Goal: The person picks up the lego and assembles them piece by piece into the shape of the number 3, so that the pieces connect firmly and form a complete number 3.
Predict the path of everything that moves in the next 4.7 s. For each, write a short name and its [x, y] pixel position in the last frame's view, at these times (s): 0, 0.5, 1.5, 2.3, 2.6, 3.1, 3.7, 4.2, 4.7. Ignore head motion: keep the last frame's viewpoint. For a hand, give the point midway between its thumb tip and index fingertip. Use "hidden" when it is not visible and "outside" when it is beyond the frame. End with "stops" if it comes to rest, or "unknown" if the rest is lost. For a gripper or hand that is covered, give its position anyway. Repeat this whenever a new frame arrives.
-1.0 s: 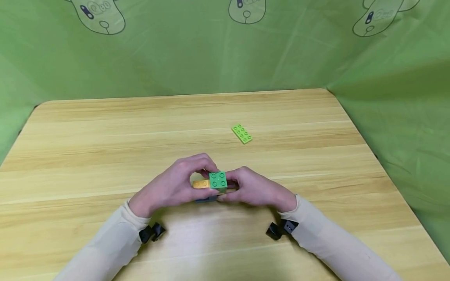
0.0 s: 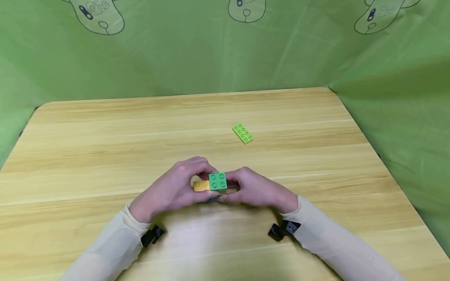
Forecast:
left hand: [229, 187] [229, 187] [229, 186] [223, 151] [226, 135] [230, 123] [238, 125] [246, 128] [254, 131]

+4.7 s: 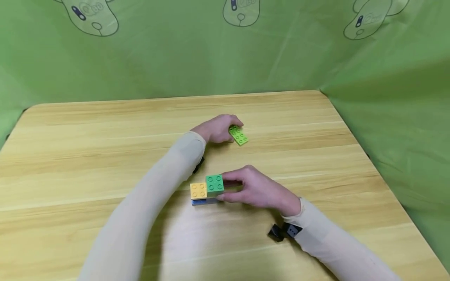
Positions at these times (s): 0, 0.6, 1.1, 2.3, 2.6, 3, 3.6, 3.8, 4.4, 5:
lime green flat lego plate: [238, 135] [235, 135] [232, 129] [207, 130] [201, 133] [194, 136] [188, 139] [186, 141] [186, 145] [186, 146]
left hand: [249, 132] [245, 135] [242, 130] [215, 132] [210, 135] [202, 137] [196, 141] [194, 142] [193, 147] [192, 148]

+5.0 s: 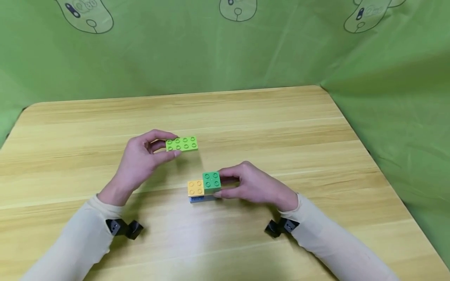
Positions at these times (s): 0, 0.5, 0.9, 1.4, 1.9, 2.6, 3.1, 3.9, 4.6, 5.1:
lime green flat lego plate: [182, 144] [182, 149] [184, 153] [190, 160] [193, 165] [196, 172] [200, 178] [204, 179] stops
left hand: [189, 147] [190, 151] [192, 155] [198, 163] [199, 170] [202, 178] [206, 183] [211, 186] stops
right hand: [223, 189] [223, 189] [224, 189] [224, 189] [224, 189] [222, 188] [223, 189] [223, 189] [223, 178] [221, 179]

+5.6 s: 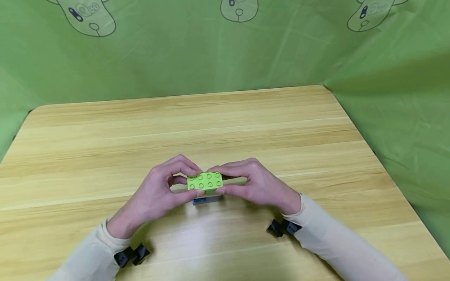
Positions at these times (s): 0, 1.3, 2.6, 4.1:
lime green flat lego plate: [205, 181] [204, 181] [207, 138] [203, 135]
blue, yellow and green lego stack: [209, 194] [207, 195] [211, 167] [209, 157]
left hand: [212, 188] [205, 191] [206, 158] [207, 153]
right hand: [223, 182] [223, 182] [228, 137] [223, 133]

